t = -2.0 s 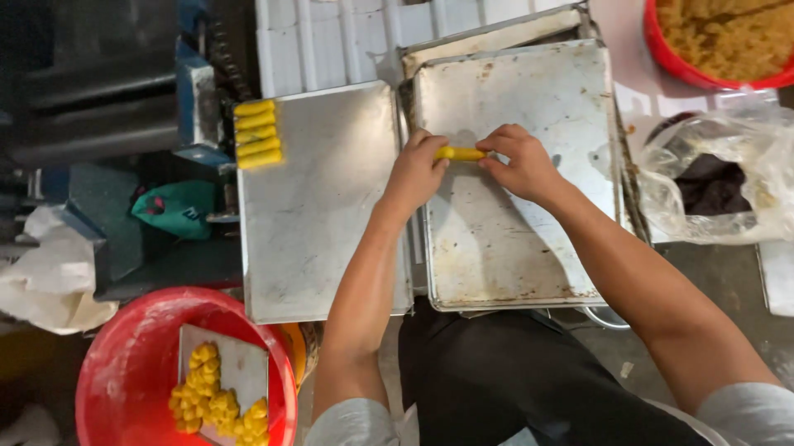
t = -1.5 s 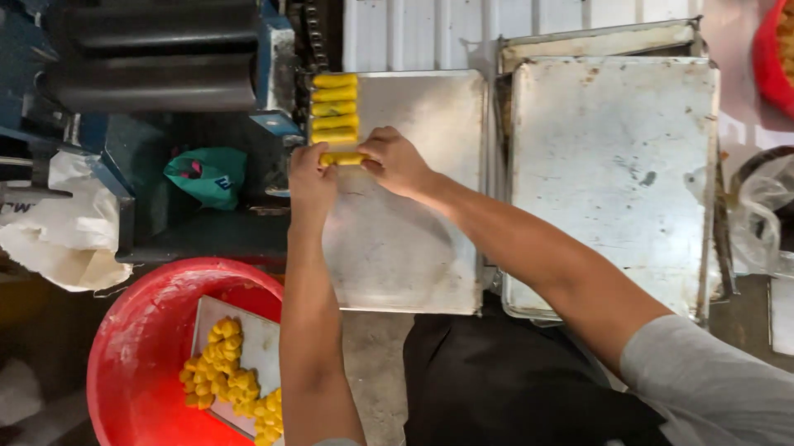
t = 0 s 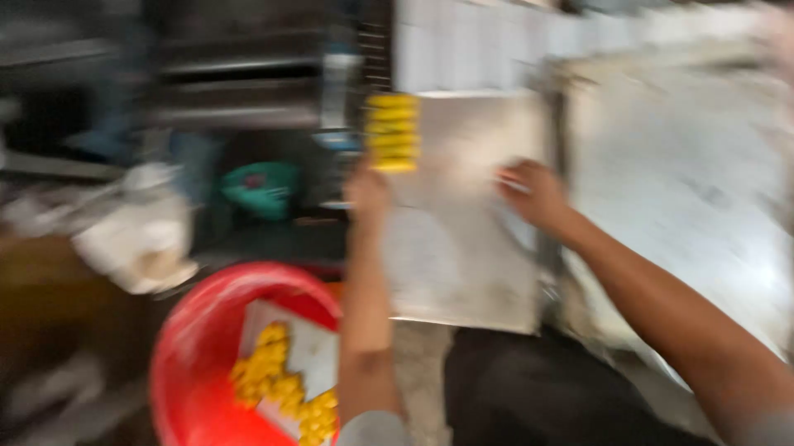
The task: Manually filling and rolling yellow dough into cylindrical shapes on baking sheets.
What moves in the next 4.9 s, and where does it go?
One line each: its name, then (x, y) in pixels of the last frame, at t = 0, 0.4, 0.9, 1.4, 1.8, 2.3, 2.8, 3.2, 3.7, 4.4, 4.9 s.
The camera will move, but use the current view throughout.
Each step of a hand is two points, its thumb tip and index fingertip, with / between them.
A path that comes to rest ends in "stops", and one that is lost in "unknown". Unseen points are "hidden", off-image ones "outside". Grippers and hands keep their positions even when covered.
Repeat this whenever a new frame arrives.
yellow dough piece: hidden hidden hidden hidden hidden (314, 439) (326, 372) (660, 396) (738, 377) (670, 339) (629, 317)
left hand: (371, 162)/(364, 150) (346, 292)/(329, 278) (431, 426)/(404, 423) (303, 407)/(283, 408) (299, 422)/(289, 413) (308, 428)/(309, 441) (316, 381)/(317, 373) (634, 377)/(643, 382) (737, 389)/(744, 375) (664, 346)/(669, 328) (625, 319)/(623, 305)
right hand: (501, 184)/(498, 176) (546, 296)/(533, 285) (555, 431)/(541, 423) outside outside/(427, 438) outside/(421, 431) (429, 418)/(428, 385) (675, 432)/(667, 402) outside outside outside

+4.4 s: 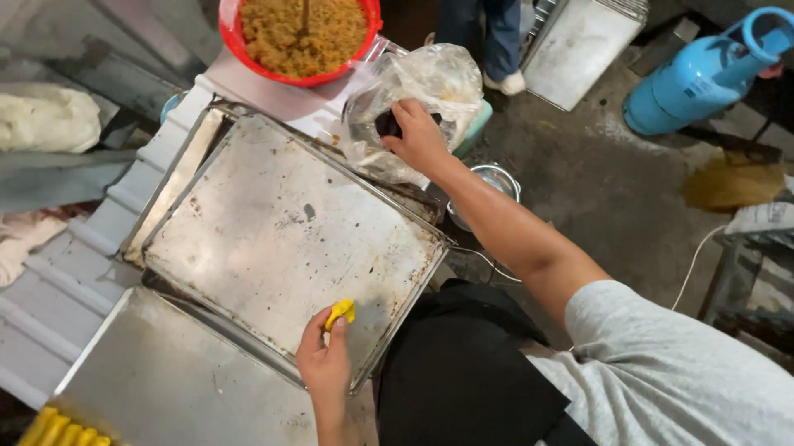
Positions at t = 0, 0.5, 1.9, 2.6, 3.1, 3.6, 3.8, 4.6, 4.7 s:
yellow dough piece: (340, 313) (327, 318) (312, 301) (307, 313) (308, 308) (301, 276) (299, 268) (294, 277) (288, 287)
dark filling lump: hidden hidden (318, 287) (302, 313) (305, 306) (303, 280) (301, 268) hidden hidden
left hand: (341, 324)/(332, 309) (324, 327)/(317, 317) (299, 306)/(292, 293) (309, 321)/(292, 298) (330, 339)/(284, 296) (292, 281)/(296, 269) (289, 268)/(295, 248) (365, 290)/(322, 274) (366, 287)/(319, 274)
right hand: (386, 142)/(391, 106) (386, 145)/(381, 132) (332, 293)/(314, 274) (310, 314)/(300, 295) (322, 329)/(282, 287) (326, 282)/(319, 251) (333, 254)/(328, 233) (303, 256)/(300, 250) (267, 270)/(266, 265)

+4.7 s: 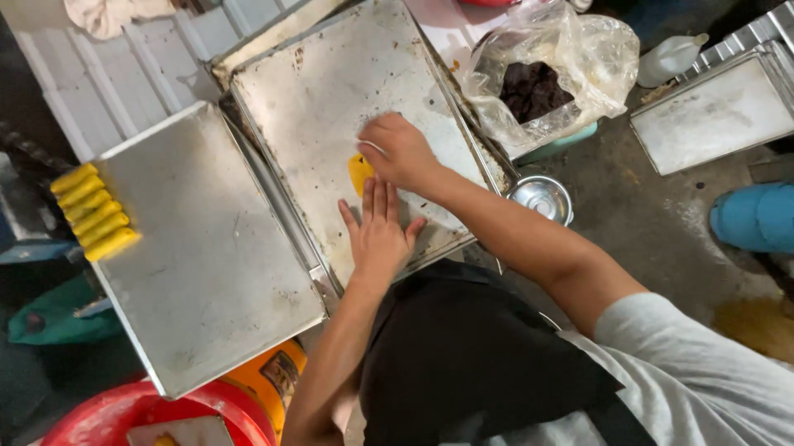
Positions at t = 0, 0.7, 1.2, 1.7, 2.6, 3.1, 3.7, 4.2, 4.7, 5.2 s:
yellow dough piece: (362, 175) (363, 165) (367, 168) (369, 165) (371, 179) (374, 186) hidden hidden (380, 207) (381, 201)
left hand: (426, 220)/(391, 182) (393, 215)/(383, 186) (387, 221)/(385, 200) (350, 151)/(346, 135) (370, 191)/(360, 163) (377, 204)/(366, 175) (377, 113)/(346, 89) (386, 136)/(342, 109) (390, 164)/(363, 140) (402, 233)/(370, 193)
right hand: (358, 147)/(359, 142) (361, 143)/(352, 126) (400, 219)/(386, 209) (364, 141)/(357, 125) (379, 190)/(376, 169) (381, 202)/(377, 177) (403, 172)/(400, 151) (418, 169)/(414, 163) (428, 193)/(419, 167) (428, 193)/(422, 170)

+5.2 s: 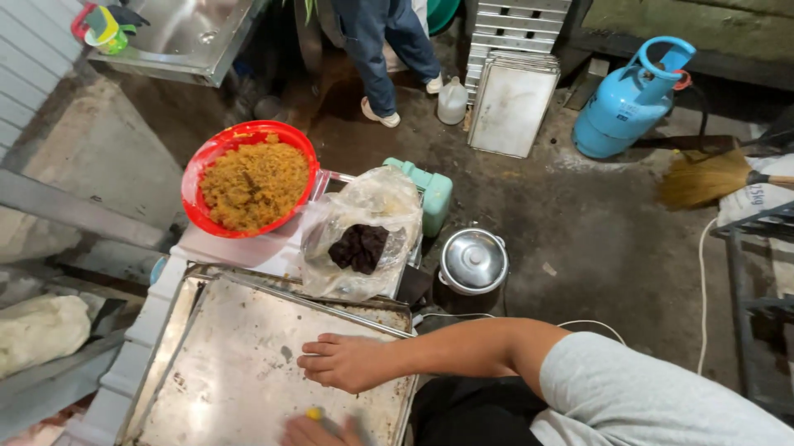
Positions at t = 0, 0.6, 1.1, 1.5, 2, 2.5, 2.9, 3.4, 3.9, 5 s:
yellow dough piece: (314, 415) (301, 404) (299, 404) (297, 405) (294, 406) (279, 418) outside outside outside outside
left hand: (354, 419)/(299, 420) (317, 394)/(283, 396) (261, 365)/(220, 371) (274, 369)/(238, 375) (297, 433)/(262, 423) (281, 434)/(265, 426) outside outside outside outside
right hand: (333, 382)/(313, 372) (337, 381)/(315, 372) (336, 376)/(314, 366) (339, 378)/(317, 368) (327, 363)/(308, 343) (292, 414)/(281, 406) outside outside outside (307, 409)/(294, 402)

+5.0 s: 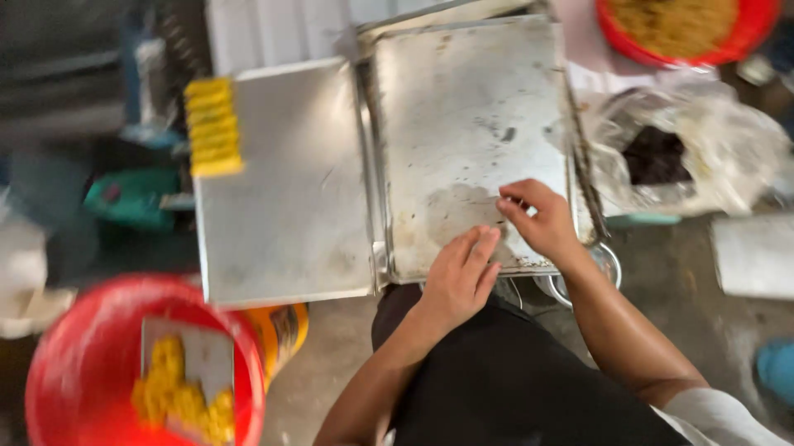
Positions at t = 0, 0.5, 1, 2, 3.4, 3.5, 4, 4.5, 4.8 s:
yellow dough piece: hidden hidden hidden (532, 271) (506, 212) (514, 210) (539, 213) (560, 224) (580, 209)
dark filling lump: hidden hidden hidden hidden (703, 159) (669, 175) (635, 189) (601, 201) (580, 209)
left hand: (503, 264)/(497, 227) (227, 388)/(204, 390) (278, 390)/(266, 383) (509, 249)/(515, 260) (503, 207)/(506, 200) (508, 202)/(509, 197) (515, 214)/(520, 204) (538, 227)/(543, 198) (561, 244)/(577, 190)
right hand: (497, 205)/(499, 190) (461, 209)/(462, 202) (474, 177)/(479, 179) (539, 281)/(532, 278) (689, 163)/(698, 147) (660, 183)/(682, 172) (574, 226)/(564, 217) (588, 233)/(588, 220) (597, 238)/(595, 190)

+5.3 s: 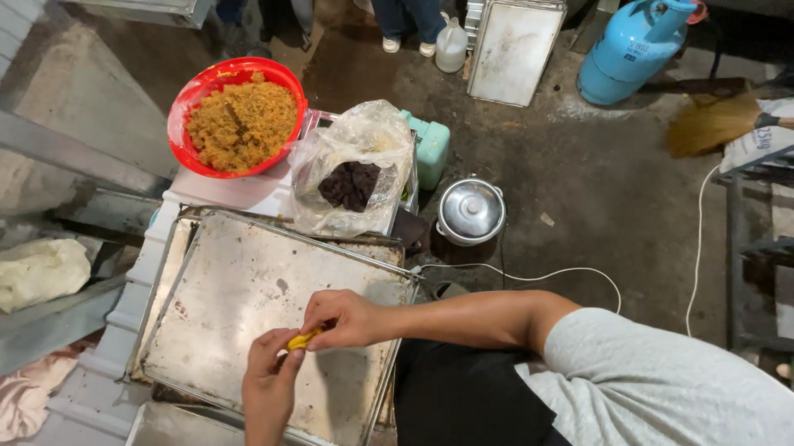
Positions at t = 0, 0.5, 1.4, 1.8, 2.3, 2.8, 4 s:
yellow dough piece: (303, 339) (297, 328) (273, 345) (284, 354) (273, 347) (280, 352) (292, 345)
left hand: (300, 355)/(299, 334) (280, 314)/(264, 289) (348, 333)/(305, 329) (354, 337)/(311, 330) (319, 367)/(295, 351) (328, 372)/(318, 360) (309, 350)/(285, 346)
right hand: (315, 347)/(306, 337) (325, 295)/(319, 279) (244, 334)/(244, 330) (228, 368)/(239, 345) (313, 359)/(292, 362) (327, 371)/(317, 370) (305, 348)/(283, 332)

